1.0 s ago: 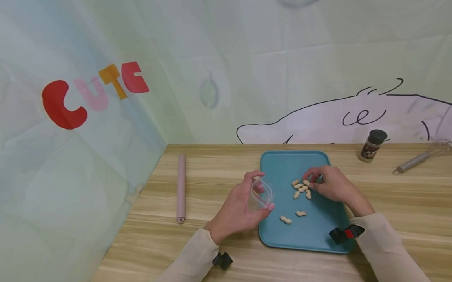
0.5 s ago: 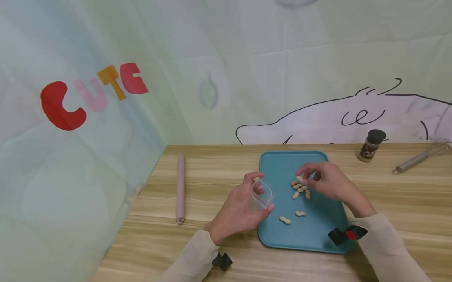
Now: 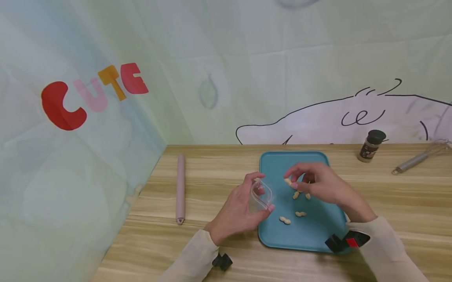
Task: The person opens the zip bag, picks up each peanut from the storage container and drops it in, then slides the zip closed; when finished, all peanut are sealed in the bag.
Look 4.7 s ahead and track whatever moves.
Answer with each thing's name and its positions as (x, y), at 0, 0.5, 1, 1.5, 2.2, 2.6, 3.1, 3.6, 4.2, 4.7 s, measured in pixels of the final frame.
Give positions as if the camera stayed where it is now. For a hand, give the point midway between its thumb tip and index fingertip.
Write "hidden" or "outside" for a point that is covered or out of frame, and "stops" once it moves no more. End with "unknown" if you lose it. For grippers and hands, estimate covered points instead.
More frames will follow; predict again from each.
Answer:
peanut in shell: (289, 182) (278, 189) (273, 193) hidden hidden hidden hidden hidden hidden hidden
right hand: (279, 181) (268, 189) (264, 191) (267, 190) (281, 180) (290, 183) (296, 188) (298, 189) (299, 187) (297, 184)

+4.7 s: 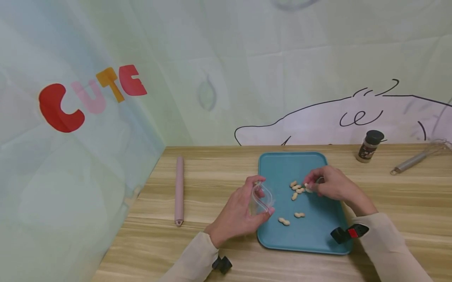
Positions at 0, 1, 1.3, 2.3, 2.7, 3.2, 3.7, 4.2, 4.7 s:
peanut in shell: (308, 187) (287, 186) (277, 191) hidden hidden hidden hidden hidden hidden
right hand: (296, 185) (278, 182) (269, 189) (269, 189) (276, 180) (287, 183) (292, 187) stops

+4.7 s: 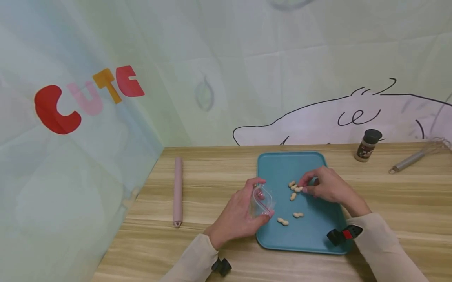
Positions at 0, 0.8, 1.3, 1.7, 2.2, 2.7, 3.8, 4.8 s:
peanut in shell: (299, 189) (289, 185) (278, 193) (273, 200) hidden hidden hidden hidden
right hand: (291, 188) (282, 184) (273, 191) (266, 197) (270, 191) (279, 183) (285, 178) (284, 182)

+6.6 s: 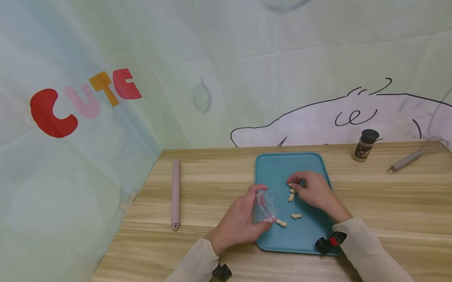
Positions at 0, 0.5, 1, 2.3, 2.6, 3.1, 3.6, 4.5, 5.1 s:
peanut in shell: (292, 186) (292, 184) (286, 183) (269, 195) (269, 203) hidden hidden hidden hidden
right hand: (280, 183) (281, 181) (276, 180) (259, 193) (259, 193) (265, 186) (275, 183) (284, 189) (286, 191)

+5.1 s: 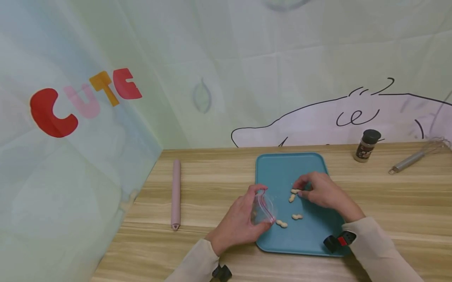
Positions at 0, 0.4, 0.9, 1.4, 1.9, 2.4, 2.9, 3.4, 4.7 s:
peanut in shell: (295, 191) (295, 192) (294, 190) (291, 189) (287, 189) (281, 192) (275, 198) (274, 206) (270, 203)
right hand: (287, 191) (287, 191) (285, 189) (282, 188) (276, 188) (271, 191) (267, 197) (264, 199) (271, 193)

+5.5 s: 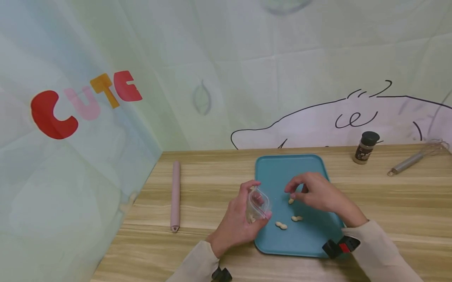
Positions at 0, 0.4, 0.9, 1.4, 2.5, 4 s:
peanut in shell: (291, 201) (291, 201) (291, 201) (290, 199) (282, 186) hidden
right hand: (278, 193) (282, 196) (282, 197) (282, 198) (274, 185) (263, 195)

